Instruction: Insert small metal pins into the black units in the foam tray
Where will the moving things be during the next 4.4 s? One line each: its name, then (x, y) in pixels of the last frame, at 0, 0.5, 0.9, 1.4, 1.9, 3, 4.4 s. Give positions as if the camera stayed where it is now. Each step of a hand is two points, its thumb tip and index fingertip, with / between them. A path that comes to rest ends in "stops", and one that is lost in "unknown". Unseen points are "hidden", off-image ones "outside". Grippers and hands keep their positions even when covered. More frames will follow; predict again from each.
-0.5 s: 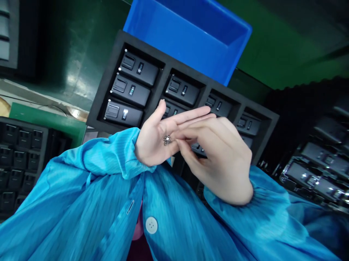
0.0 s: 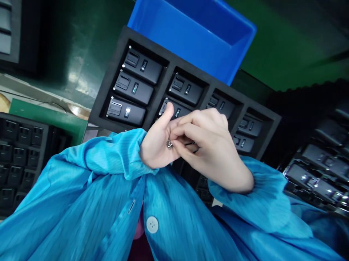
bunch of small metal pins: (170, 144) (171, 144) (170, 146) (171, 146) (148, 125) (157, 131) (169, 134)
left hand: (169, 108)/(210, 111) (167, 106)/(214, 110) (170, 109)/(182, 128) (171, 112)/(209, 122) (141, 88)/(179, 85) (155, 89)/(192, 93) (187, 111)/(211, 112)
right hand: (176, 135)/(175, 142) (176, 135)/(177, 140) (174, 132)/(177, 140) (177, 136)/(179, 144) (205, 145)/(202, 149) (201, 142)/(210, 144) (190, 115)/(191, 118)

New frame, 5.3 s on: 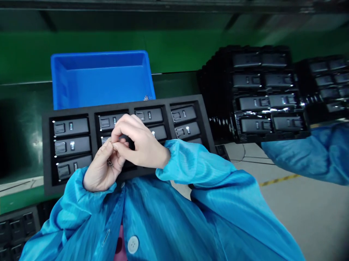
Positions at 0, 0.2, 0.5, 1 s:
small metal pin: (112, 142) (113, 143) (119, 148) (146, 149)
left hand: (115, 140)/(118, 136) (116, 142)/(120, 134) (115, 139)/(118, 143) (84, 136)/(111, 130)
right hand: (117, 141)/(119, 145) (119, 139)/(120, 145) (126, 139)/(129, 148) (148, 143)/(147, 147)

